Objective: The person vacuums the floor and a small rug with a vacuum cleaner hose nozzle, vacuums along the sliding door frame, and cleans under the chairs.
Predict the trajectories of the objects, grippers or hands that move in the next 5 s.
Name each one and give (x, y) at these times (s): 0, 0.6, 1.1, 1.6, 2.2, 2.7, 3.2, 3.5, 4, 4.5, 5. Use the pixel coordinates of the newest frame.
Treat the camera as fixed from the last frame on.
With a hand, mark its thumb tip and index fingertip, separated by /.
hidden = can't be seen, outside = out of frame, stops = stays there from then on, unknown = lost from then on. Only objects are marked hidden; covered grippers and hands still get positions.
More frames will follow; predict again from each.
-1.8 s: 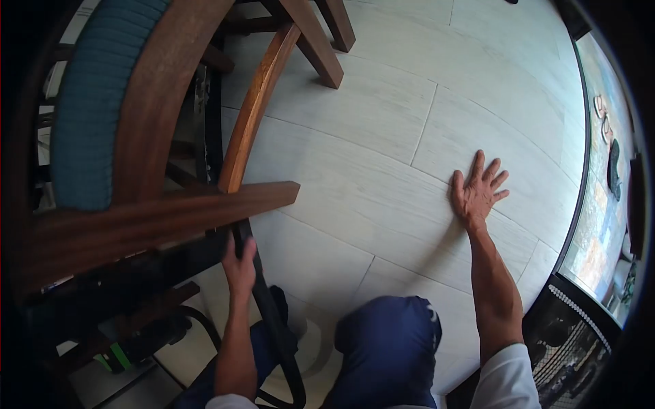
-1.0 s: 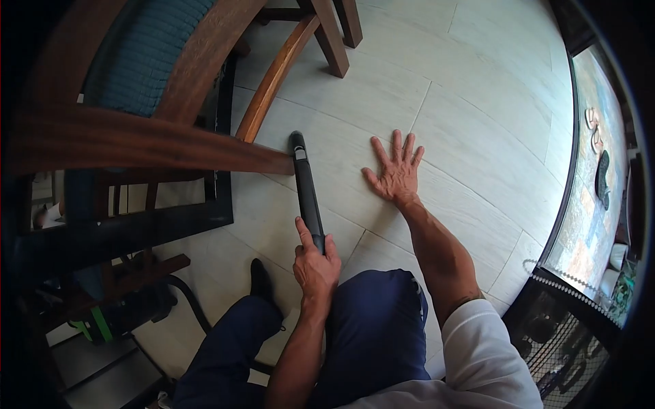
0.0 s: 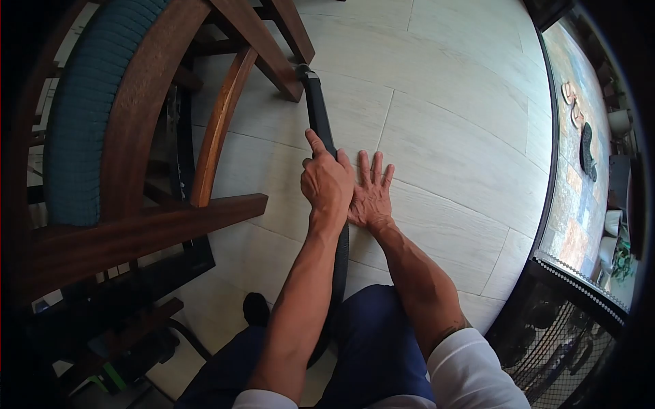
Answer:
black vacuum hose with nozzle: (320, 121) (274, 137) (243, 107) (249, 109) (221, 73) (210, 75) (241, 69) (236, 70) (303, 155) (342, 92) (357, 46)
left hand: (340, 153)/(306, 135) (282, 155)/(282, 155) (251, 114)/(241, 116) (263, 117)/(246, 119) (244, 82)/(237, 85) (220, 84)/(215, 86) (241, 92)/(241, 93) (256, 92)/(239, 86) (334, 199)/(301, 184) (362, 131)/(331, 112) (377, 78)/(347, 57)

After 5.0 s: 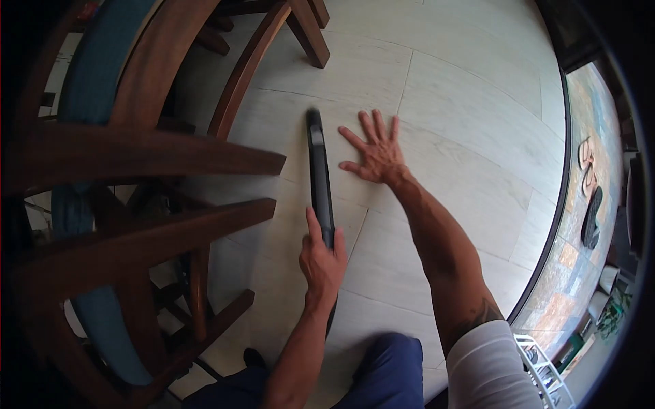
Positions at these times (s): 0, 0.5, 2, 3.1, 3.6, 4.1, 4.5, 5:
black vacuum hose with nozzle: (321, 184) (312, 123) (290, 387) (271, 347) (287, 354) (304, 337) (290, 339) (311, 315)
green and black vacuum cleaner: (152, 385) (152, 385) (152, 385) (152, 385) (142, 370) (166, 366) (173, 384) (193, 402)
left hand: (339, 230)/(308, 208) (328, 158)/(298, 139) outside outside (108, 381)/(106, 385) (109, 377)/(109, 377) (128, 397)/(129, 399) outside
right hand: (342, 163)/(345, 127) (344, 159)/(345, 123) (325, 354)/(329, 354) (276, 351)/(285, 357) (286, 359)/(296, 355) (309, 347)/(318, 351) (296, 348)/(305, 352) (307, 319)/(312, 316)

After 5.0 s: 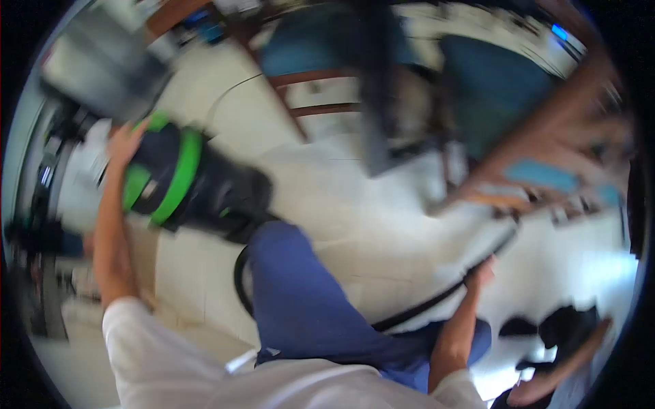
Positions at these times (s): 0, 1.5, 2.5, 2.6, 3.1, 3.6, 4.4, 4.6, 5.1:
black vacuum hose with nozzle: (491, 256) (513, 266) (549, 232) (551, 230) (548, 215) (548, 227) (557, 250) (566, 243) (542, 248)
left hand: (144, 123)/(132, 124) (492, 287)/(505, 262) (540, 248)/(542, 228) (543, 244)/(546, 226) (541, 232)/(541, 210) (540, 247)/(542, 225) (544, 265)/(553, 248) (555, 256)/(563, 240) (530, 264)/(534, 248)
right hand: (493, 253)/(476, 260) (502, 298)/(516, 297) unknown

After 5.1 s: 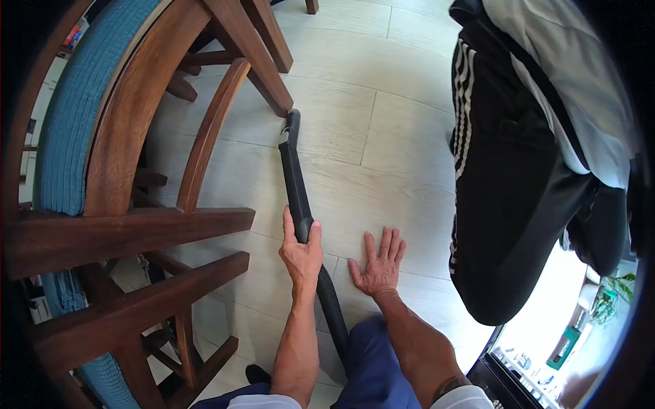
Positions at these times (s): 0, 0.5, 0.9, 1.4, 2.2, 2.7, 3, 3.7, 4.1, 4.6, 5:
black vacuum hose with nozzle: (295, 182) (259, 138) (261, 110) (236, 152) (206, 122) (181, 146) (193, 139) (170, 117) (164, 116) (178, 106) (172, 129)
left hand: (314, 225)/(288, 206) (270, 153)/(269, 154) (260, 116)/(264, 124) (252, 162)/(227, 165) (240, 141)/(214, 148) (217, 154)/(204, 165) (207, 141)/(198, 151) (177, 116)/(169, 127) (171, 114)/(160, 121) (183, 106)/(178, 110) (185, 130)/(181, 139)
right hand: (352, 261)/(369, 234) (352, 261)/(370, 234) (350, 261)/(367, 234) (354, 244)/(371, 219) (364, 175)/(384, 150) (339, 120)/(355, 105) (338, 120)/(354, 103) (340, 127)/(353, 109) stops

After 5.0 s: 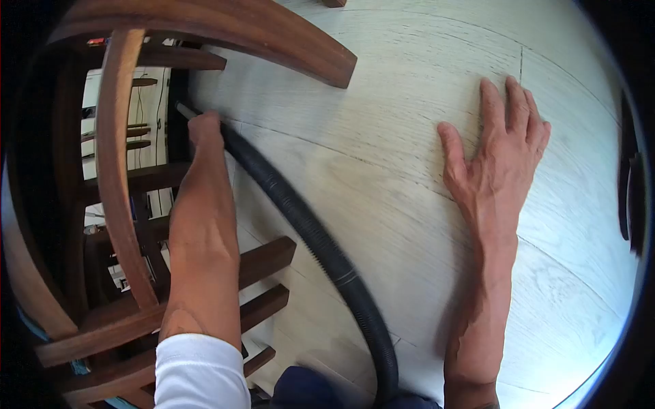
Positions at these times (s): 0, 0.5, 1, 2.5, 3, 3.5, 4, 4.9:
black vacuum hose with nozzle: (192, 112) (209, 127) (217, 79) outside outside outside outside (231, 22)
left hand: (210, 111)/(210, 121) (234, 111)/(237, 122) (246, 63)/(249, 77) outside outside outside outside (250, 36)/(238, 39)
right hand: (458, 124)/(488, 85) (460, 129)/(496, 90) (593, 129)/(574, 103) (530, 121)/(547, 103) (531, 122)/(546, 105) (523, 122)/(539, 103) (524, 124)/(539, 104) (521, 127)/(538, 102)

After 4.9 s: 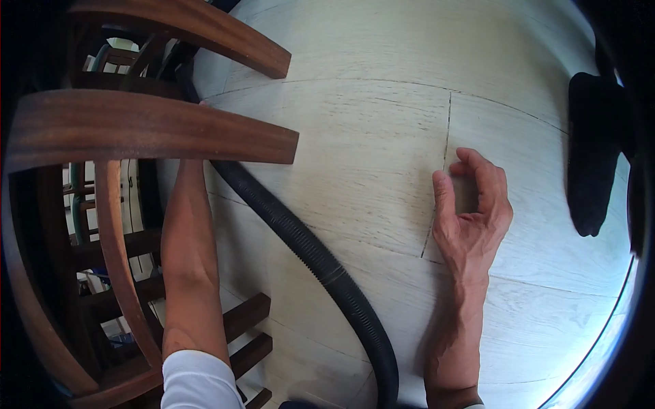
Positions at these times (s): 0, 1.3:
black vacuum hose with nozzle: (189, 90) (205, 191)
left hand: (207, 105)/(197, 106) (228, 182)/(237, 191)
right hand: (444, 181)/(460, 155) (546, 182)/(516, 154)

